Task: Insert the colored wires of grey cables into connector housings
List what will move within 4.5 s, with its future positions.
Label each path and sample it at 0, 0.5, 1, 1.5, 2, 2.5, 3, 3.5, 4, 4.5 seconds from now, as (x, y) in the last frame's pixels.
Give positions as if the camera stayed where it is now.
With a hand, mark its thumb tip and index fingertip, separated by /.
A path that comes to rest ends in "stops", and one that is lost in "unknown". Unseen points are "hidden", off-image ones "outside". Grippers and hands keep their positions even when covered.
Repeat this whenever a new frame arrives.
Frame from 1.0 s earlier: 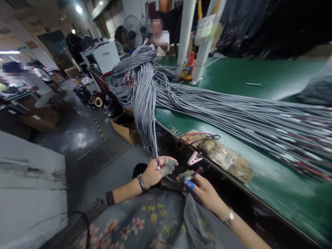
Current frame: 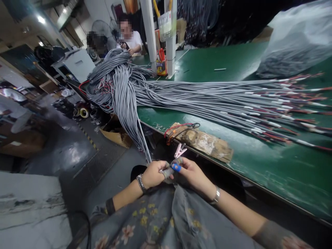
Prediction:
left hand: (175, 173)/(172, 177) (180, 171)/(172, 177) (171, 161)/(169, 169) (170, 161)/(169, 169) (174, 166)/(170, 174) (174, 166)/(169, 174) (172, 164)/(168, 172) (171, 164)/(168, 173) (171, 168)/(167, 175) (170, 167)/(166, 174)
right hand: (171, 165)/(174, 166) (172, 163)/(175, 165) (173, 164)/(174, 167) (173, 169)/(173, 172) (172, 165)/(172, 166) (170, 164)/(172, 166) (169, 163)/(171, 165) (170, 163)/(169, 162) (169, 163)/(169, 165) (179, 158)/(176, 163)

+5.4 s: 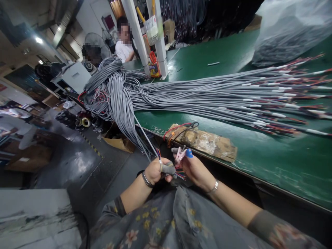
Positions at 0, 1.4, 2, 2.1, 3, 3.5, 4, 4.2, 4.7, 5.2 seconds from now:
small bunch of grey cables with colored wires: (155, 153) (154, 154) (154, 157) (153, 157) (153, 158) (153, 157) (152, 160) (153, 158) (154, 158) (152, 160)
left hand: (176, 169)/(173, 174) (180, 168)/(176, 174) (181, 173)/(176, 181) (179, 171)/(176, 180) (178, 170)/(175, 178) (177, 166)/(176, 173) (176, 170)/(174, 178) (175, 167)/(174, 175) (179, 165)/(176, 173) (177, 170)/(174, 179)
right hand: (186, 148)/(174, 156) (184, 148)/(175, 151) (186, 148)/(176, 152) (184, 149)/(177, 152) (185, 146)/(177, 153) (185, 149)/(177, 153) (185, 148)/(176, 151) (186, 149)/(178, 154) (186, 148)/(177, 152) (181, 164)/(175, 164)

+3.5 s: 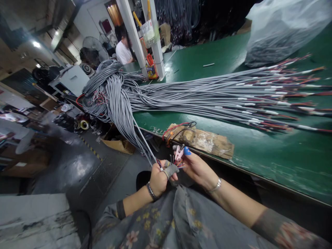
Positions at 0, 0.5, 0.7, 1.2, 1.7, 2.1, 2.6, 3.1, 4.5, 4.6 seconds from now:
left hand: (177, 165)/(176, 172) (175, 169)/(174, 177) (175, 166)/(173, 174) (179, 164)/(176, 172) (177, 169)/(174, 178) (183, 176)/(177, 180) (183, 172)/(177, 180) (176, 166)/(174, 176) stops
right hand: (184, 148)/(176, 152) (184, 147)/(175, 150) (184, 148)/(177, 153) (184, 147)/(176, 151) (180, 163)/(174, 164) (173, 171)/(175, 171) (175, 166)/(176, 168) (172, 165)/(174, 167) (175, 165)/(172, 166) (172, 166)/(173, 167)

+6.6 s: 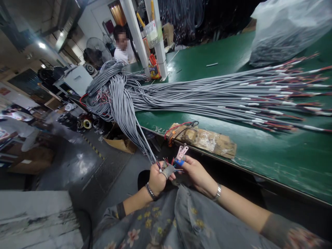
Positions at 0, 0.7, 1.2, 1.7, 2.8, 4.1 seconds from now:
right hand: (174, 159)/(177, 163) (171, 165)/(173, 167) (189, 147)/(180, 153) (186, 147)/(180, 150) stops

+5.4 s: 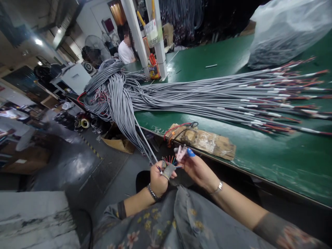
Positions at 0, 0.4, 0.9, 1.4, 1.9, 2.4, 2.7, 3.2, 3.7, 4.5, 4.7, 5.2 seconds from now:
left hand: (175, 164)/(173, 169) (174, 163)/(173, 168) (175, 164)/(174, 169) (183, 176)/(177, 181) (181, 169)/(176, 174) (174, 164)/(173, 170) (178, 167)/(175, 174) (171, 163)/(171, 168) (182, 164)/(179, 170) (177, 165)/(177, 169) (177, 162)/(177, 167) (174, 165)/(174, 169)
right hand: (186, 148)/(178, 153) (186, 148)/(178, 152) (188, 148)/(177, 152) (174, 169)/(176, 170) (173, 164)/(174, 166) (172, 164)/(175, 166) (171, 163)/(175, 165) (187, 151)/(182, 158) (186, 147)/(174, 155) (185, 147)/(177, 153) (186, 147)/(175, 151) (187, 145)/(178, 151)

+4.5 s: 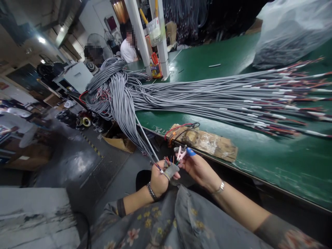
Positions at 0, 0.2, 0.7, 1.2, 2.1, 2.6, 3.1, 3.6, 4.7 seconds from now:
small bunch of grey cables with colored wires: (155, 156) (155, 155) (153, 156) (153, 156) (152, 160) (156, 163) (154, 162) (152, 161) (156, 152)
left hand: (177, 165)/(177, 169) (177, 163)/(177, 167) (174, 165)/(174, 169) (175, 163)/(174, 167) (179, 169)/(178, 166) (185, 181)/(187, 172) (186, 179)/(183, 183) (181, 170)/(179, 176) (180, 169)/(178, 174)
right hand: (186, 148)/(177, 153) (186, 148)/(175, 151) (188, 146)/(178, 151) (185, 149)/(179, 150) (190, 156)/(186, 157) (181, 177)/(182, 176) (181, 175)/(184, 173) (179, 172)/(184, 173) (187, 148)/(179, 154)

